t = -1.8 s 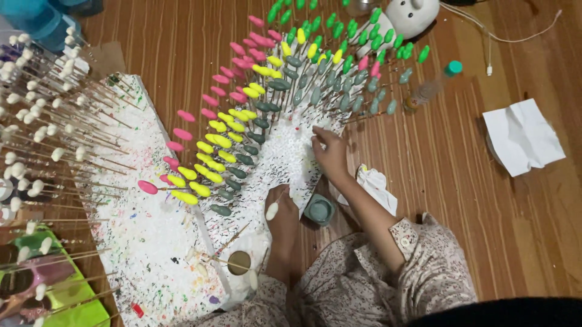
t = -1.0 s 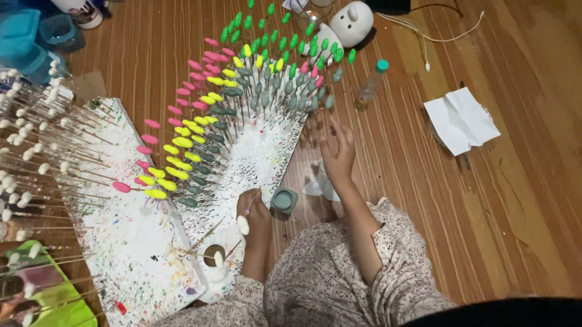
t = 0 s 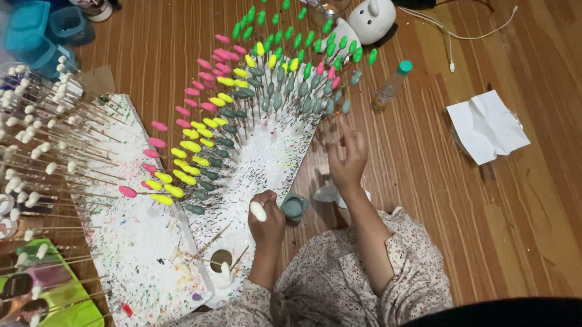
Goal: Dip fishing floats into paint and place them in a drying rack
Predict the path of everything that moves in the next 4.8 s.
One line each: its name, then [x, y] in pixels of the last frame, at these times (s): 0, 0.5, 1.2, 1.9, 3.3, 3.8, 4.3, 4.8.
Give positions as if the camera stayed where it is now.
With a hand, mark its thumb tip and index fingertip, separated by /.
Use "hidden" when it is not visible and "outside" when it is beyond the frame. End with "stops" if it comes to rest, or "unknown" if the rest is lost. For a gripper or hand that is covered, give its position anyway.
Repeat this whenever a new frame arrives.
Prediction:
white fishing float on a thin stick: [257, 211] [254, 209] [253, 209] [251, 210] [238, 208] [234, 209] [234, 215] [233, 237]
left hand: [273, 195]/[276, 202] [272, 193]/[276, 200] [272, 194]/[275, 201] [272, 194]/[275, 201] [267, 191]/[271, 197] [266, 191]/[271, 195] [267, 195]/[272, 202] [262, 214]/[265, 219]
right hand: [334, 144]/[340, 118] [320, 147]/[323, 126] [313, 149]/[318, 125] [304, 150]/[308, 125] [283, 140]/[286, 114] [271, 142]/[272, 113] [267, 156]/[262, 131] [264, 171]/[258, 148]

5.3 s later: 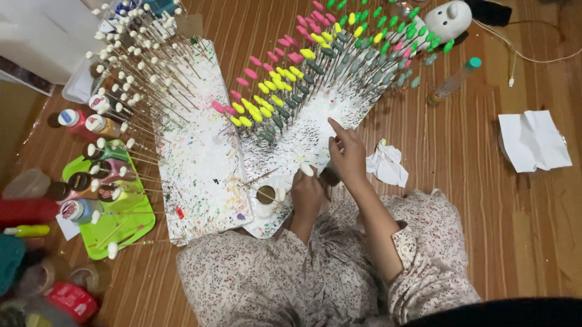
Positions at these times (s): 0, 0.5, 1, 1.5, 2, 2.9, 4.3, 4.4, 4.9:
white fishing float on a thin stick: [306, 169] [298, 176] [286, 171] [276, 165] stops
crumpled white tissue: [387, 164] [387, 164] [378, 160] [364, 148] [318, 165] [305, 163] [320, 168] stops
left hand: [314, 170]/[314, 171] [305, 172]/[306, 173] [303, 171]/[294, 164] [334, 180]/[333, 176] [331, 186]/[317, 177] [312, 173]/[309, 173] [324, 182]/[327, 180] [326, 175]/[328, 178] [320, 178]/[325, 176]
right hand: [332, 141]/[329, 120] [353, 164]/[352, 151] [367, 169]/[379, 160] [371, 158]/[374, 155] [324, 174]/[328, 169] [322, 182]/[333, 156] [337, 190]/[337, 165] stops

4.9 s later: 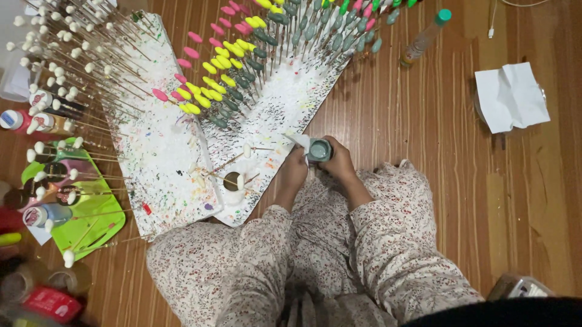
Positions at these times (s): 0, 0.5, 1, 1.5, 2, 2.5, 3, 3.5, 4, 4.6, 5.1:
crumpled white tissue: [301, 143] [302, 136] [300, 146] [299, 152] [303, 138] [300, 144] [305, 138] [302, 143] [298, 152] [292, 155] [293, 162]
left hand: [302, 158]/[306, 154] [302, 152]/[309, 150] [302, 159]/[304, 164] [301, 167]/[301, 173] [303, 157]/[307, 157] [305, 159]/[305, 159] [301, 157]/[307, 148] [309, 160]/[308, 157] [299, 163]/[300, 155] [298, 163]/[294, 159] [290, 175]/[293, 160]

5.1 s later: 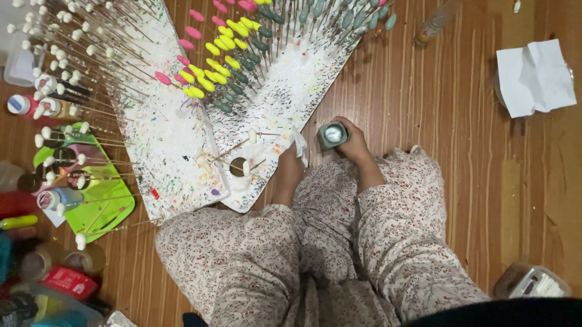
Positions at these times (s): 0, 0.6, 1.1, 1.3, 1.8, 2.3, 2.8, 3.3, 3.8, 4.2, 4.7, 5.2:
crumpled white tissue: [301, 146] [313, 141] [309, 134] [315, 134] [312, 139] [311, 134] [321, 126] [322, 126] [323, 129] [325, 125] stops
left hand: [298, 160]/[301, 144] [316, 153]/[315, 153] [316, 144]/[313, 134] [320, 147]/[322, 139] [321, 146]/[316, 142] [319, 143]/[315, 139] [340, 145]/[322, 131] [340, 143]/[325, 128] [335, 147]/[324, 123] [335, 142]/[329, 120] [321, 132]/[327, 126] [341, 145]/[331, 120]
right hand: [335, 144]/[332, 123] [332, 142]/[333, 117] [331, 149]/[330, 117] [323, 146]/[338, 122] [323, 154]/[334, 115] [321, 145]/[337, 115] [333, 144]/[340, 116] [330, 144]/[338, 122] [329, 147]/[338, 123] [333, 147]/[338, 123] [338, 151]/[336, 125] [330, 150]/[336, 117]

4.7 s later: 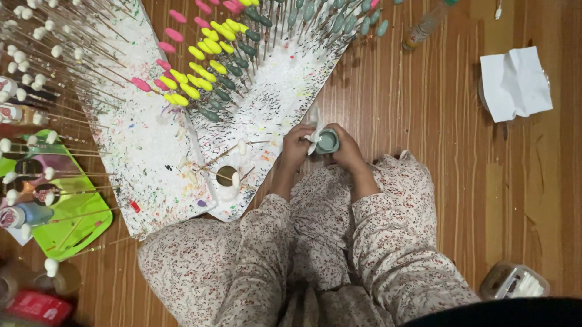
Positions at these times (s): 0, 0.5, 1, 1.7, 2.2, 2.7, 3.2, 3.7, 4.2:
crumpled white tissue: [315, 133] [316, 135] [313, 128] [314, 130] [312, 137] [306, 127] [325, 125] [332, 128] [336, 134]
left hand: [309, 138]/[316, 132] [330, 152]/[319, 127] [313, 137]/[314, 131] [311, 135]/[310, 135] [312, 153]/[318, 146] [312, 135]/[306, 135] [322, 137]/[328, 132] [332, 133]/[334, 126] [333, 135]/[331, 132]
right hand: [327, 158]/[324, 131] [319, 156]/[324, 123] [318, 156]/[330, 127] [327, 153]/[333, 126] [329, 145]/[332, 122] [329, 145]/[326, 124] [330, 149]/[325, 126] [327, 146]/[325, 131] [319, 162]/[323, 132]

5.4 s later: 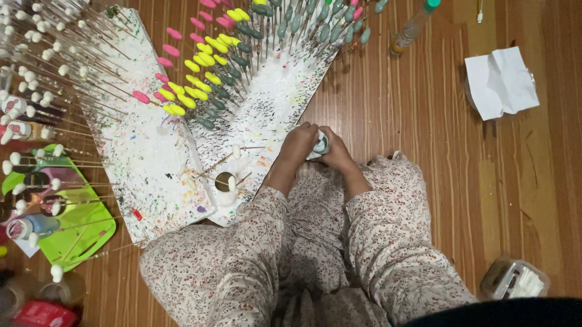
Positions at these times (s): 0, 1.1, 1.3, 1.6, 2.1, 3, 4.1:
crumpled white tissue: [318, 145] [311, 142] [311, 139] stops
left hand: [315, 136]/[315, 131] [309, 134]/[309, 130] [310, 133]/[306, 131] [306, 133]/[304, 133] [308, 131]/[308, 130] [308, 134]/[305, 138] [308, 134]/[306, 140]
right hand: [314, 160]/[316, 131] [306, 162]/[309, 124] [305, 160]/[311, 122] [305, 158]/[313, 124] [306, 159]/[317, 131] [304, 153]/[320, 135] [305, 150]/[318, 128]

